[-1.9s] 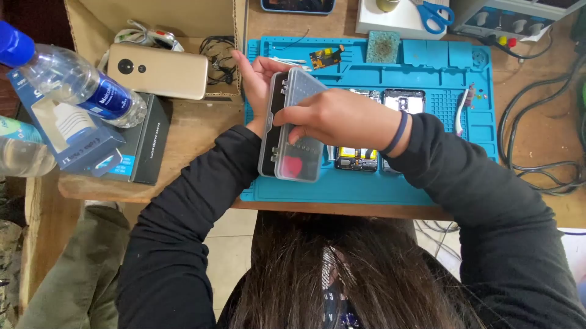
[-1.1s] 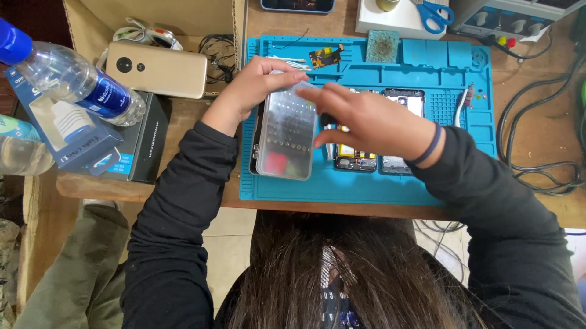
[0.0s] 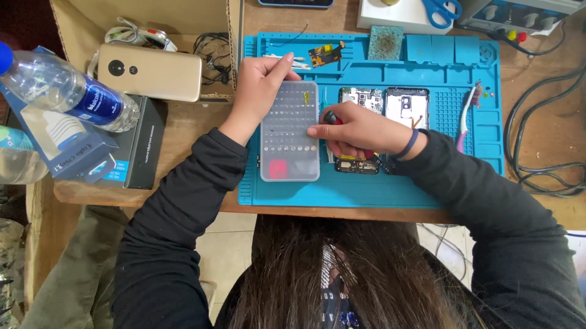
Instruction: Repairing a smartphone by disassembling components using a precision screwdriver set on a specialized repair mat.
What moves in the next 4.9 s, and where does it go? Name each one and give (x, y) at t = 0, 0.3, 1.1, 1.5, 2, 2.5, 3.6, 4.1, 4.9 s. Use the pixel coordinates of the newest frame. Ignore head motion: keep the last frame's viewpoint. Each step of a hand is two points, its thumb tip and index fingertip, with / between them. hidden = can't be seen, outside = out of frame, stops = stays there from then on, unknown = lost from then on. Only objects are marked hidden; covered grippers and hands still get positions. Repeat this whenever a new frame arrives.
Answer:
red and black precision screwdriver: (355, 141) (355, 144) (356, 145) (357, 146) (361, 143) (374, 120) (340, 164) (304, 151) (324, 197)
left hand: (292, 55)/(298, 81) (296, 57)/(300, 84) (300, 56)/(301, 83) (303, 59)/(303, 84) (309, 66)/(290, 90) (208, 30)/(223, 49) (309, 136)/(375, 145) (307, 137)/(327, 143) (328, 189)/(327, 213)
right hand: (309, 131)/(329, 141) (311, 131)/(320, 136) (312, 127)/(321, 131) (314, 126)/(320, 131) (317, 123)/(340, 139) (342, 97)/(353, 125) (334, 246)/(329, 238) (335, 186)/(349, 186) (339, 167)/(337, 183)

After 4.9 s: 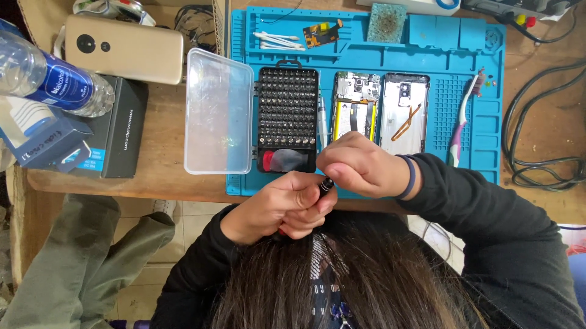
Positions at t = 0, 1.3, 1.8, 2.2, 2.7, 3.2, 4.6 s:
red and black precision screwdriver: (316, 195) (301, 195) (307, 194) (302, 202) (308, 212) (313, 208) (305, 207)
left hand: (320, 187)/(318, 211) (304, 186)/(301, 212) (311, 182)/(306, 209) (307, 186)/(299, 215) (314, 219)/(312, 233) (316, 213)/(321, 214) (310, 211)/(308, 210)
right hand: (333, 164)/(329, 180) (308, 194)/(302, 178) (316, 185)/(312, 179) (322, 180)/(316, 171) (324, 227)/(323, 224) (327, 228)/(328, 221) (317, 119)/(294, 109)

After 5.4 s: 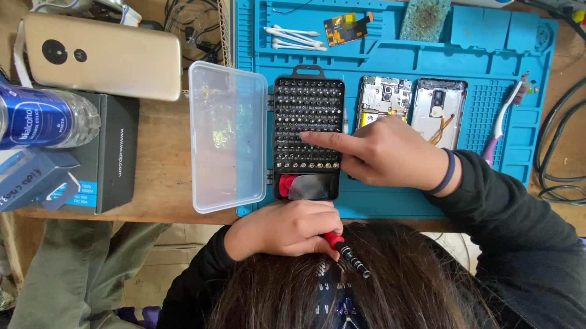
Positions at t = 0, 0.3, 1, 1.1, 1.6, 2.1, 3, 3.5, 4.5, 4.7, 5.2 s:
red and black precision screwdriver: (331, 238) (331, 238) (330, 237) (330, 238) (332, 239) (332, 240) (331, 237) (331, 242) (332, 235) (329, 230) (329, 209)
small metal screwdriver bit: hidden hidden hidden hidden hidden hidden hidden hidden (385, 163) (373, 163) (350, 204)
left hand: (339, 255)/(328, 239) (337, 254)/(329, 241) (335, 249)/(327, 238) (335, 251)/(327, 239) (336, 256)/(331, 241) (337, 263)/(331, 242) (340, 261)/(327, 243) (340, 265)/(330, 245) (335, 239)/(333, 238) (337, 241)/(332, 234) (336, 224)/(332, 223)
right hand: (343, 150)/(308, 135) (341, 153)/(308, 135) (323, 145)/(310, 132) (318, 142)/(311, 132) (312, 140)/(315, 135) (319, 137)/(319, 141) (320, 127)/(318, 126) (318, 138)/(316, 136) (395, 131)/(386, 138) (392, 148)/(383, 146) (370, 187)/(359, 193)

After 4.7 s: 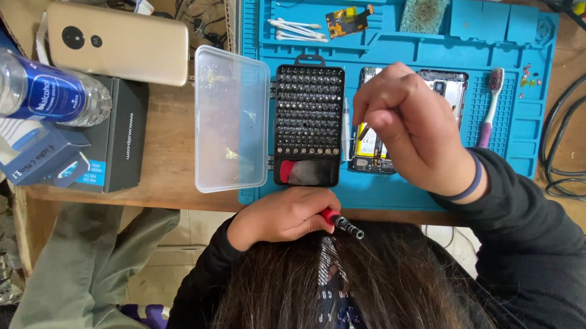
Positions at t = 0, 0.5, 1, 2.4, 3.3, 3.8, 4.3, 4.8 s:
screwdriver bit case with clear lid: (307, 125) (307, 125) (307, 125) (307, 125) (309, 130) (307, 128) (305, 129) (313, 139)
red and black precision screwdriver: (327, 215) (326, 194) (330, 196) (357, 191) (471, 109) (451, 124) (459, 124) (457, 125)
small metal screwdriver bit: (363, 133) (342, 173) (342, 185) hidden (545, 57) (499, 76) (522, 75) (518, 75)
left hand: (334, 224)/(330, 219) (333, 207)/(330, 208) (333, 209)/(328, 209) (331, 228)/(335, 196) (347, 201)/(332, 143) (383, 182)/(358, 103) (373, 179)/(359, 101) (354, 191)/(293, 135)
right hand: (380, 115)/(374, 118) (360, 154)/(351, 164) (356, 168)/(348, 169) (357, 165)/(366, 165) (506, 86)/(495, 86) (473, 106)/(479, 109) (485, 105)/(479, 105) (483, 104)/(482, 113)

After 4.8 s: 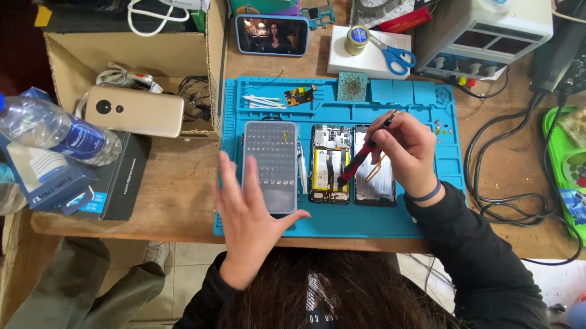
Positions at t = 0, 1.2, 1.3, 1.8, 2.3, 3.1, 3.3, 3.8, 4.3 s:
screwdriver bit case with clear lid: (270, 167) (168, 195) (171, 189) (168, 188) stops
red and black precision screwdriver: (367, 149) (362, 158) (363, 157) (388, 146) (386, 154) (375, 168) (394, 143) (350, 96) (366, 114)
small metal screwdriver bit: (394, 113) (384, 118) (386, 119) (424, 102) (415, 112) (395, 139) (458, 130) hidden hidden
left hand: (311, 215)/(250, 159) (188, 226)/(156, 205) (195, 215)/(164, 197) (198, 206)/(174, 193) (327, 211)/(327, 161) (321, 171)/(315, 132) (363, 160)/(372, 133) (342, 89)/(324, 52) (364, 122)/(373, 94)
right hand: (378, 133)/(382, 141) (370, 137)/(366, 138) (371, 137)/(367, 138) (408, 122)/(402, 125) (400, 131)/(392, 133) (378, 158)/(379, 157) (432, 141)/(418, 134) (386, 123)/(383, 114) (341, 141)/(351, 104)

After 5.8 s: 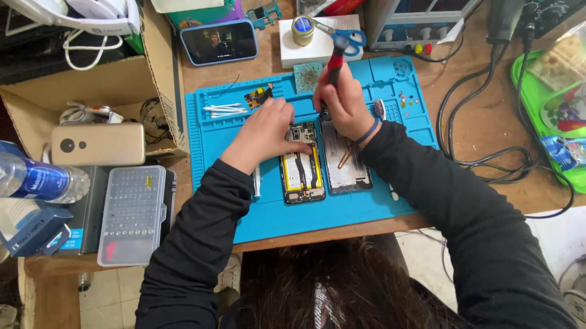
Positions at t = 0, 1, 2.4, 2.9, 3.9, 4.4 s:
red and black precision screwdriver: (332, 75) (323, 82) (318, 79) (316, 78) (319, 81) (317, 85)
left hand: (310, 153)/(286, 127) (310, 150)/(286, 125) (328, 57)/(333, 50) (320, 52)/(328, 47) (326, 58)/(336, 52) (330, 62)/(334, 56)
right hand: (324, 87)/(319, 83) (316, 92)/(310, 87) (316, 78)/(313, 70) (314, 83)/(305, 72) (322, 84)/(306, 95) (324, 75)/(312, 100)

